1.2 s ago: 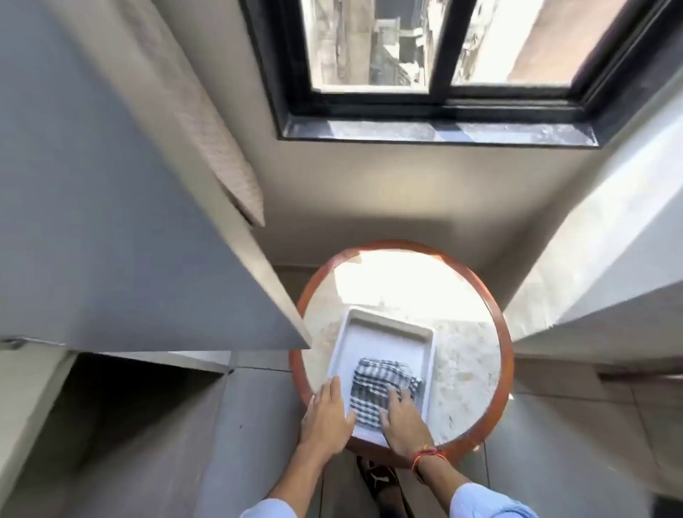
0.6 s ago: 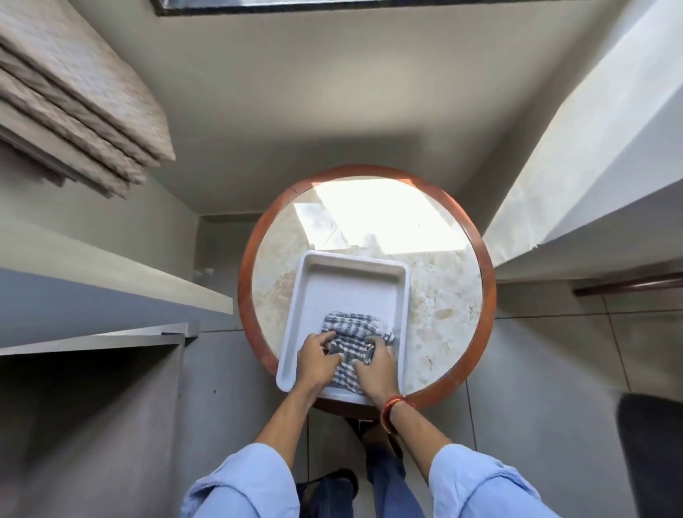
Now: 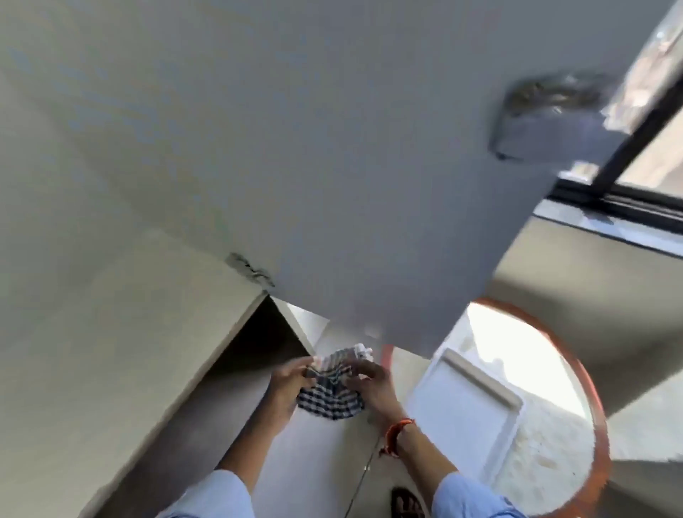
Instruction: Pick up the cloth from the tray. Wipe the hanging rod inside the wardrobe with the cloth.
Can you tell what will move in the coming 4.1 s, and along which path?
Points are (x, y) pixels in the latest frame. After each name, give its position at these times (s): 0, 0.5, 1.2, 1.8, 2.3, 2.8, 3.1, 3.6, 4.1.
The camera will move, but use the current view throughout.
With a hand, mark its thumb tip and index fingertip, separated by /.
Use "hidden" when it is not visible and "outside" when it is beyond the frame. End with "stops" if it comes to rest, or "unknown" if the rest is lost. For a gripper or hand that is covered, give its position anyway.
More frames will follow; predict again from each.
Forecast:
black and white checkered cloth: (332, 387) outside hidden hidden hidden hidden hidden hidden hidden
left hand: (318, 390)/(319, 372) outside unknown
right hand: (348, 391)/(344, 372) outside unknown

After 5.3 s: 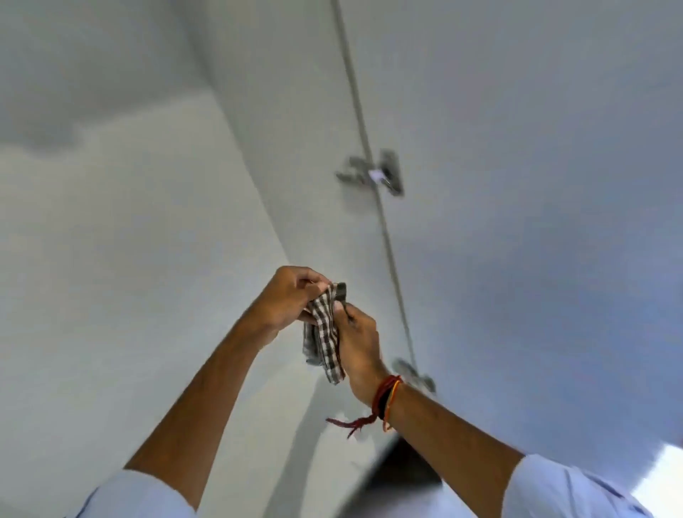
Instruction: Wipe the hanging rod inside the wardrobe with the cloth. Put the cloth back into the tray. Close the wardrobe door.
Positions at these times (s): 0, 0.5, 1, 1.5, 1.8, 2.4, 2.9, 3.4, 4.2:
black and white checkered cloth: (324, 331) outside outside outside outside hidden hidden hidden hidden
brown wardrobe door with lock: (534, 214) (534, 214) (534, 214) (534, 214) (534, 214) (502, 158) (336, 139) (222, 160) (255, 157)
left hand: (323, 286)/(330, 291) outside outside outside (621, 474)/(588, 410) outside/(401, 388) unknown
right hand: (335, 309)/(321, 323) outside outside outside outside outside (224, 379)/(136, 60) (89, 373)/outside (74, 309)/outside

